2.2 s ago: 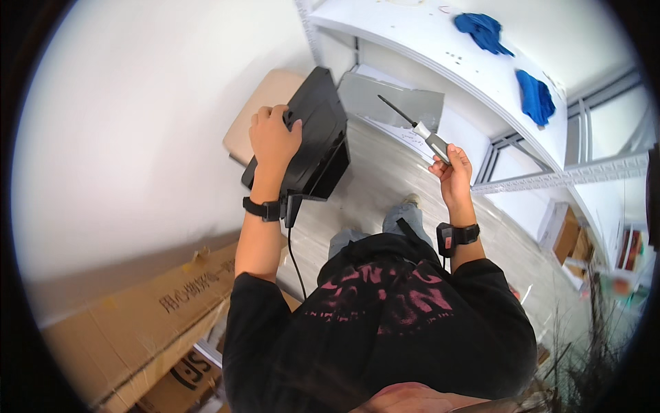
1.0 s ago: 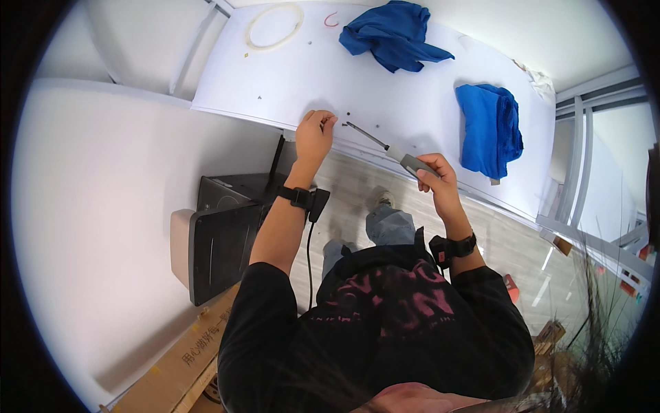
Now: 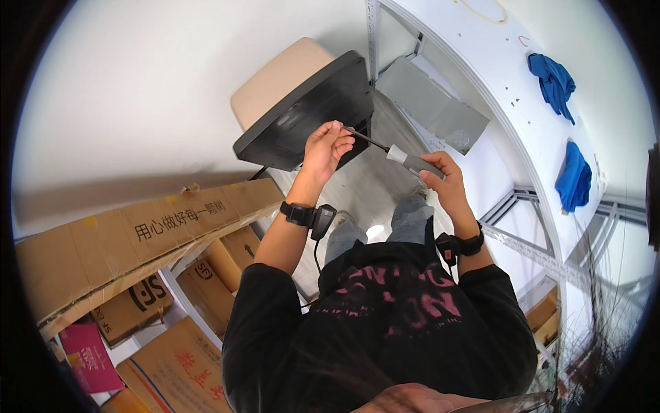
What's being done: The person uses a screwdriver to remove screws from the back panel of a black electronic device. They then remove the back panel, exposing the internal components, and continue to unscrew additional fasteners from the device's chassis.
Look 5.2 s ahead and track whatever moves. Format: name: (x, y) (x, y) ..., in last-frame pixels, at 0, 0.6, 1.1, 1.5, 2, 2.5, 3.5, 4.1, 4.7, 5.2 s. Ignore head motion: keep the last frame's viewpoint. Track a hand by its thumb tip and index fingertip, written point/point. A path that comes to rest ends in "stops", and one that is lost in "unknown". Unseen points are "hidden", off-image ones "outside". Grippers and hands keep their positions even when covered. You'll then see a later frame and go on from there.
grey-handled screwdriver: (396, 155) (333, 198) (312, 215) (316, 199) (303, 192) (297, 192) (298, 181) (293, 185) (300, 183) (292, 188)
small black screw: (343, 127) (278, 181) (262, 198) (266, 176) (256, 152) (251, 153) hidden hidden hidden hidden
left hand: (335, 121)/(341, 125) (276, 167)/(283, 171) (261, 185)/(267, 188) (265, 167)/(273, 169) (255, 156)/(249, 141) (260, 151)/(253, 131) stops
right hand: (422, 173)/(422, 161) (359, 212)/(361, 201) (338, 228)/(339, 215) (341, 214)/(340, 205) (322, 214)/(322, 206) (315, 215)/(315, 207) (314, 209)/(332, 196) (307, 213)/(333, 199) (312, 213)/(338, 199) (311, 215)/(321, 205)

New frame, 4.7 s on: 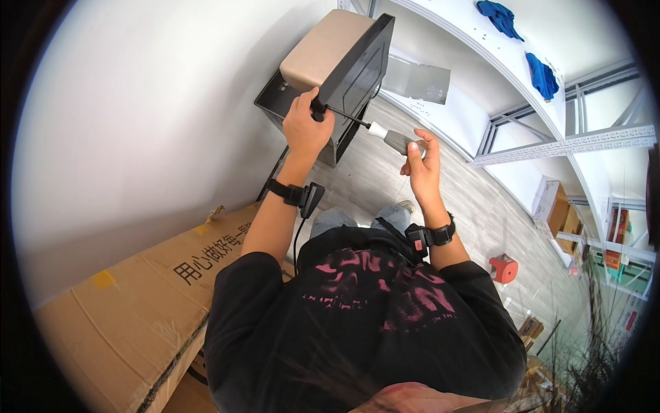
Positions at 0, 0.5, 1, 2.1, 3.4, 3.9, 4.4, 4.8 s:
grey-handled screwdriver: (377, 130) (376, 134) (404, 135) (523, 128) (510, 65) (493, 73) (454, 84) (429, 101)
small black screw: (476, 30) (476, 30) (476, 30) (476, 30) (478, 38) (460, 49) (408, 72) (381, 94)
left hand: (325, 110)/(316, 91) (325, 109)/(316, 91) (325, 108)/(313, 90) (475, 65)/(474, 62) (475, 35)/(476, 38) (454, 48)/(458, 49) (400, 71)/(403, 72) (374, 91)/(377, 93)
right hand: (405, 149)/(417, 130) (410, 146)/(409, 139) (441, 144)/(433, 146) (535, 147)/(530, 145) (526, 79)/(521, 76) (511, 80)/(505, 77) (477, 85)/(471, 82) (451, 109)/(447, 99)

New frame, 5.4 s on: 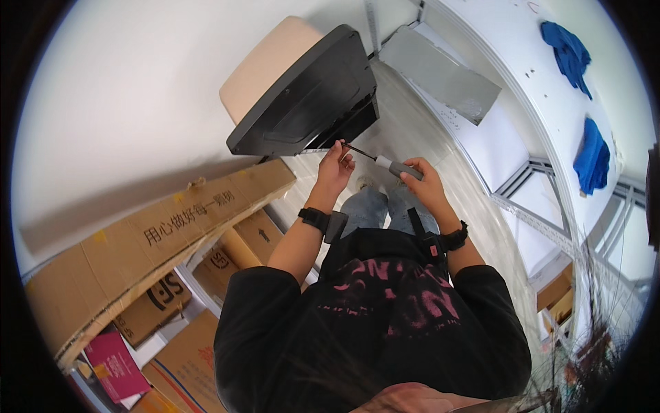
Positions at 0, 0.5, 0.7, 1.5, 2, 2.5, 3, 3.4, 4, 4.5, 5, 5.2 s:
grey-handled screwdriver: (384, 162) (373, 167) (355, 173) (331, 182) (329, 180) stops
small black screw: (343, 144) (334, 152) (316, 155) (299, 155) hidden hidden hidden hidden hidden hidden hidden hidden
left hand: (336, 142)/(343, 142) (329, 153)/(333, 152) (312, 157)/(316, 156) (299, 154)/(293, 148) stops
right hand: (403, 175)/(405, 165) (391, 180)/(392, 169) (373, 187)/(373, 176) (342, 197)/(346, 189) (339, 196)/(344, 186) (339, 196)/(351, 183) (344, 191)/(352, 182) (341, 194)/(348, 186) stops

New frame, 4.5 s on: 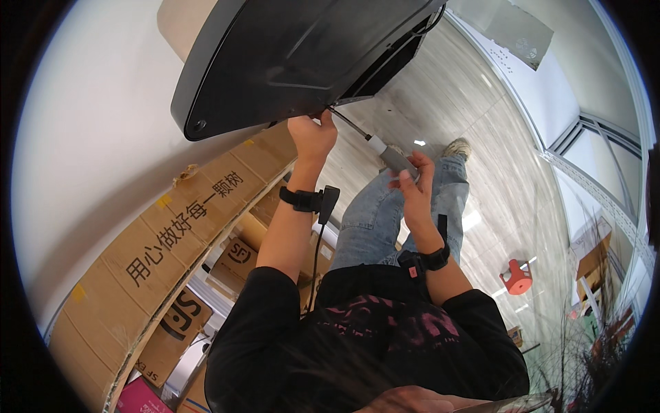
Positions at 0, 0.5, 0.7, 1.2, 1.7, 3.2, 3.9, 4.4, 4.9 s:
grey-handled screwdriver: (376, 145) (376, 145) (375, 145) (373, 147) (382, 150) hidden hidden (609, 65) (591, 69)
right hand: (407, 164)/(411, 151) (407, 166)/(409, 156) (406, 166)/(409, 157) (406, 164)/(397, 181) (411, 169)/(405, 183) (645, 155)/(642, 139) (636, 114)/(631, 96) (624, 101)/(616, 80) (608, 105)/(602, 83)

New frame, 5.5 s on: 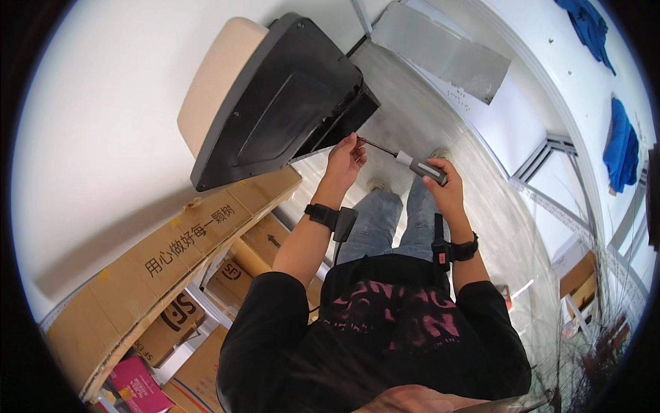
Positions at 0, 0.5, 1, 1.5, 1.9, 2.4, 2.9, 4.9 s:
grey-handled screwdriver: (403, 159) (392, 150) (396, 124) (390, 114) (388, 112) (389, 107) (388, 107) (399, 115)
small black screw: (358, 137) (359, 116) (357, 86) (350, 79) (350, 80) hidden hidden hidden
left hand: (352, 134)/(356, 137) (352, 112)/(356, 115) (353, 88)/(359, 87) (346, 83)/(354, 80) (346, 83)/(353, 82) stops
right hand: (425, 181)/(429, 162) (409, 170)/(412, 161) (412, 144)/(415, 136) (406, 135)/(410, 126) (404, 134)/(410, 124) (413, 126)/(420, 116) (412, 126)/(422, 117) (431, 129)/(423, 135)

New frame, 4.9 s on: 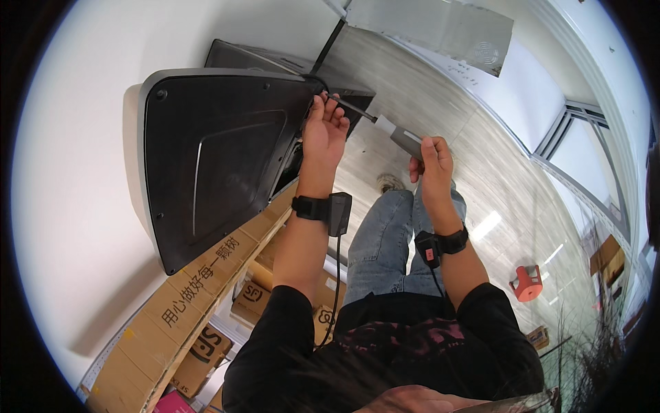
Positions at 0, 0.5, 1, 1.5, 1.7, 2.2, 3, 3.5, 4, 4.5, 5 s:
grey-handled screwdriver: (385, 125) (491, 153) (616, 128) (603, 84) (567, 73) (428, 122) (291, 238) (273, 263) (265, 262) stops
small black screw: hidden hidden outside outside outside (249, 92) (248, 229) (235, 232) (226, 237) (221, 243) hidden
left hand: (315, 97)/(325, 95) (426, 58)/(435, 59) outside outside outside (228, 92)/(249, 91) (241, 230)/(249, 226) (233, 233)/(238, 229) (232, 232)/(235, 227) (232, 225)/(218, 216) (233, 224)/(219, 216)
right hand: (428, 138)/(420, 146) (509, 201)/(513, 185) (618, 179)/(613, 173) (620, 142)/(613, 124) (600, 143)/(588, 117) (500, 180)/(492, 146) (317, 250)/(323, 233) (290, 280)/(296, 269) (281, 279)/(289, 269) (277, 279)/(284, 267) (279, 274)/(289, 261)

